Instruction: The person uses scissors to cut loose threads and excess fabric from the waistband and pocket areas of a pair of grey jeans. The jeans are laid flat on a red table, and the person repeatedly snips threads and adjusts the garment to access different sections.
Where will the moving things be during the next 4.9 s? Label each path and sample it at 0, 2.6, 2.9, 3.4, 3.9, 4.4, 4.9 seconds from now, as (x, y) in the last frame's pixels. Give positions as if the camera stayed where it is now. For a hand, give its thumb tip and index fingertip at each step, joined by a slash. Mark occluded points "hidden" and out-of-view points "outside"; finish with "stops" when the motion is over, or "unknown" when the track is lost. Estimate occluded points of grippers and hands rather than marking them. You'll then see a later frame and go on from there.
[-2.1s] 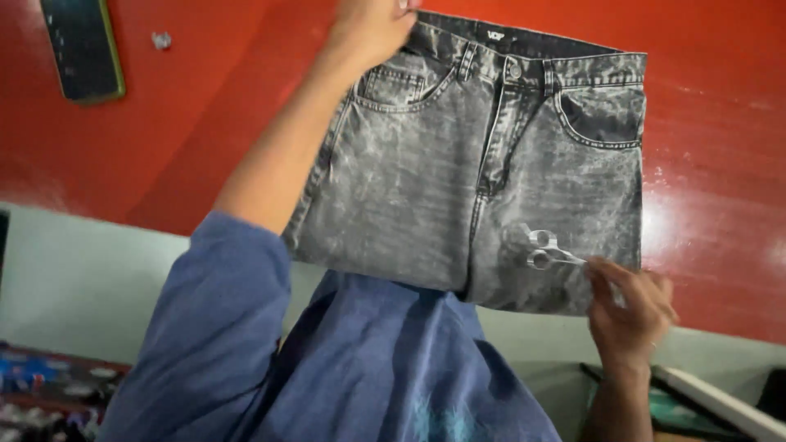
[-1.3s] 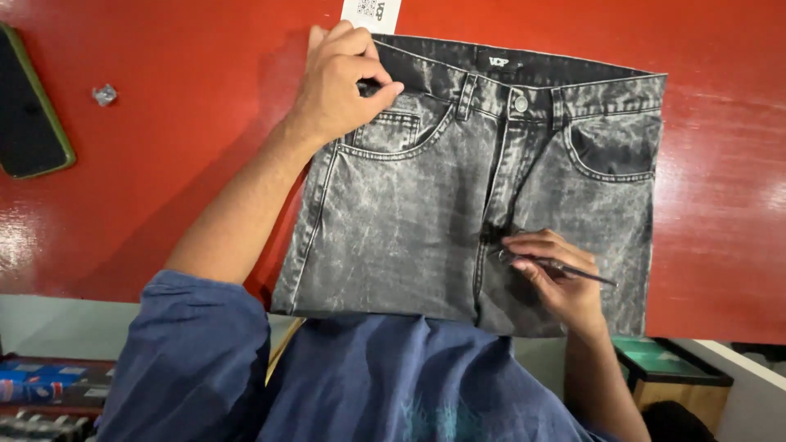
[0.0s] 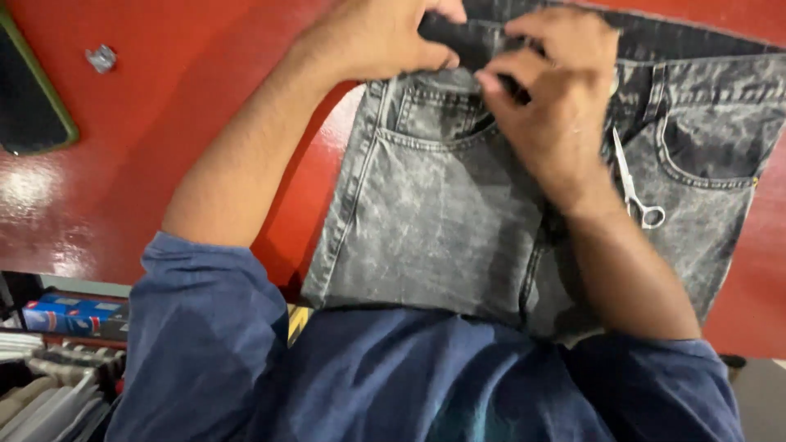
grey washed jeans: (534, 178) (531, 165) (537, 172) (554, 186) (545, 202) (550, 203) (548, 208)
left hand: (451, 60)/(455, 34) (410, 53)/(400, 46) (405, 60)/(403, 96) (438, 149)/(432, 151) (430, 174)/(420, 174) (467, 187)/(442, 180) (479, 179)/(463, 151)
right hand: (480, 69)/(497, 64) (519, 89)/(499, 55) (466, 147)/(454, 148) (436, 169)/(432, 136) (476, 168)/(477, 171) (477, 165)/(480, 163) (494, 158)/(501, 156)

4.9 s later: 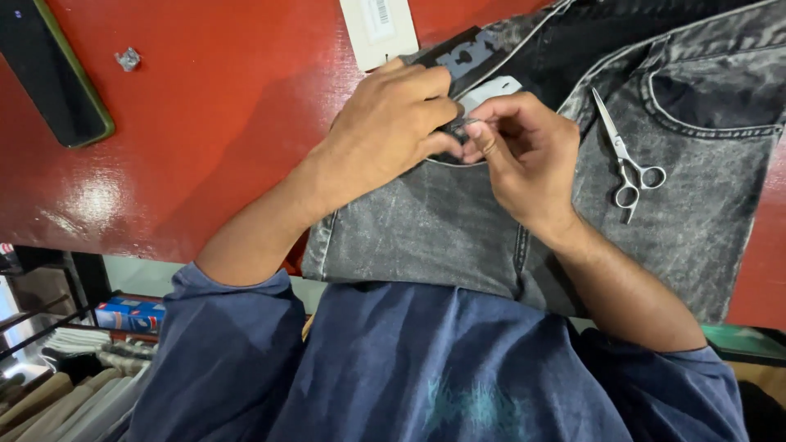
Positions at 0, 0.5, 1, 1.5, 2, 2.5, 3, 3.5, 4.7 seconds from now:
grey washed jeans: (528, 172) (526, 166) (527, 161) (525, 158) (523, 158) (529, 157) stops
silver scissors: (621, 153) (622, 165) (619, 168) (611, 115) (519, 62) (527, 63) (514, 73) (516, 80) (511, 95)
frayed denim scrap with threads: (459, 126) (427, 84) (440, 6) (438, 29) (429, 27) (432, 13) (452, 35) (453, 33) (457, 44)
left hand: (461, 150)/(443, 123) (448, 95)/(431, 89) (466, 29)/(412, 58) (461, 40)/(453, 48) (467, 20)/(428, 42) outside/(416, 36) (395, 6)/(444, 31) outside/(446, 44) (472, 20)/(453, 47)
right hand: (464, 122)/(472, 120) (640, 192)/(642, 168) (634, 202)/(630, 177) (581, 170)/(620, 114) (554, 97)/(537, 49) (563, 87)/(549, 59) (556, 112)/(535, 66) (552, 115)/(549, 83) (558, 116)/(546, 106)

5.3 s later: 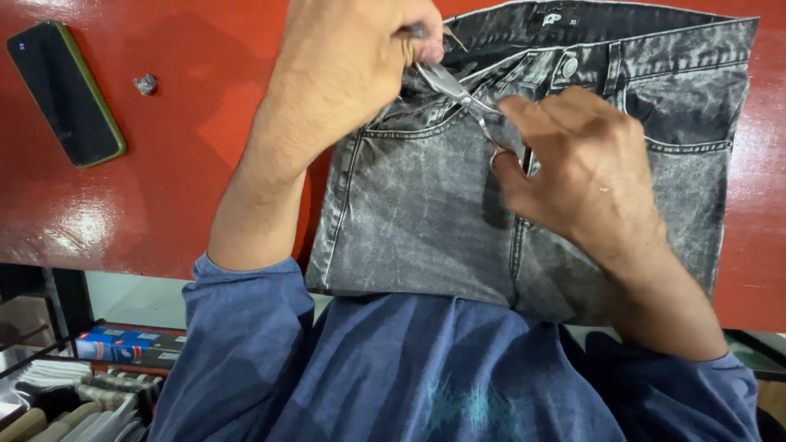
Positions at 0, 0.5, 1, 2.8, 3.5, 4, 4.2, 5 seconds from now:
silver scissors: (467, 101) (475, 102) (465, 103) (548, 153) (562, 160) (562, 164) (558, 163) (572, 166)
frayed denim scrap with threads: (424, 31) (413, 17) (402, 2) (129, 98) stops
right hand: (506, 141)/(506, 106) (485, 140)/(495, 108) (473, 143)/(485, 116) (546, 191)/(560, 162) (554, 197)/(567, 174) (549, 195)/(565, 188) (547, 194)/(566, 172) (560, 201)/(580, 174)

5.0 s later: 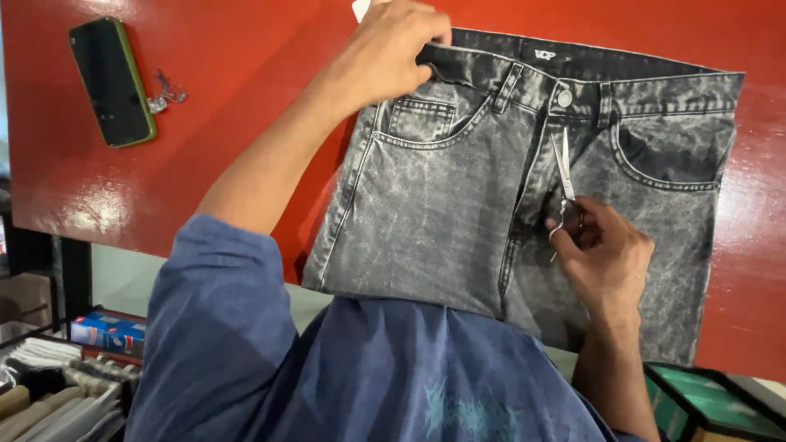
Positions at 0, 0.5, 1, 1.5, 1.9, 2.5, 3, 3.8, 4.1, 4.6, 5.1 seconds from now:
silver scissors: (569, 192) (553, 108) (493, 93) (507, 95) (506, 133) (497, 149) (505, 153) (506, 142) (503, 140) (500, 142) (491, 125)
left hand: (426, 68)/(438, 52) (437, 134)/(410, 181) (451, 137)/(418, 147) (456, 112)/(453, 122) (461, 135)/(449, 123) (433, 124)/(436, 132) (398, 128)/(429, 131) (422, 113)/(428, 122) (448, 133)/(435, 113) (430, 111)/(429, 118) (427, 115)/(429, 124)
right hand: (555, 224)/(576, 200) (524, 153)/(555, 119) (487, 128)/(504, 105) (486, 137)/(513, 110) (519, 170)/(519, 142) (532, 179)/(523, 159) (543, 181)/(534, 165) (554, 173)/(539, 145) (552, 172)/(541, 152) (544, 174)/(529, 136) (531, 157)/(522, 126)

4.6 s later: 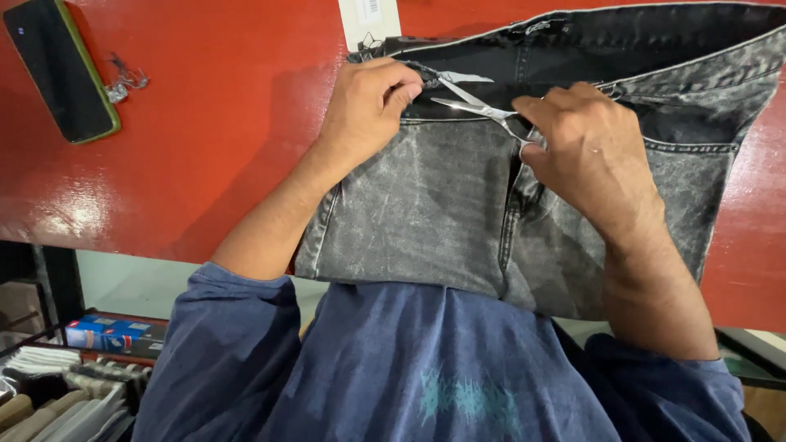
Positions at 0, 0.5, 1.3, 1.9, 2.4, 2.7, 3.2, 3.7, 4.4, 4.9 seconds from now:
silver scissors: (495, 114) (484, 96) (463, 82) (466, 79) (498, 69) (484, 82) (461, 124) (456, 127) (537, 10) (552, 17)
left hand: (419, 86)/(419, 93) (416, 90)/(418, 99) (410, 88)/(418, 96) (395, 72)/(402, 70) (365, 58)/(384, 27) (367, 40)/(375, 20) (376, 54)/(379, 12) (408, 89)/(389, 41) outside/(344, 26) (401, 34)/(397, 4)
right hand: (543, 146)/(525, 106) (529, 128)/(518, 95) (515, 108)/(493, 79) (517, 108)/(498, 71) (527, 110)/(537, 57) (489, 112)/(507, 58) (493, 110)/(476, 112) (492, 122)/(474, 116) (536, 37)/(544, 16) (539, 28)/(558, 5)

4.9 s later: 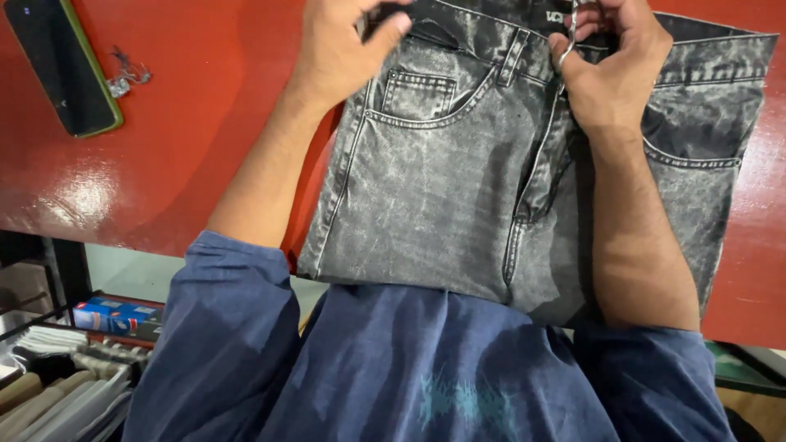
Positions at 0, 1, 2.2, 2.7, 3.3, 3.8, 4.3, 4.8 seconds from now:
silver scissors: (574, 22) (541, 64) (665, 68) (666, 77) stops
left hand: (414, 33)/(412, 2) (498, 83)/(500, 41) (256, 16)/(275, 7) (395, 20)/(404, 2) (417, 40)/(394, 47) (425, 39)/(422, 21) (421, 46)/(422, 36) (416, 60)/(406, 54)
right hand: (559, 31)/(580, 9) (511, 72)/(526, 55) (667, 111)/(683, 82) (506, 59)/(507, 35) (443, 50)/(439, 46) (446, 51)/(456, 19) (454, 43)/(469, 36) (472, 52)/(469, 47)

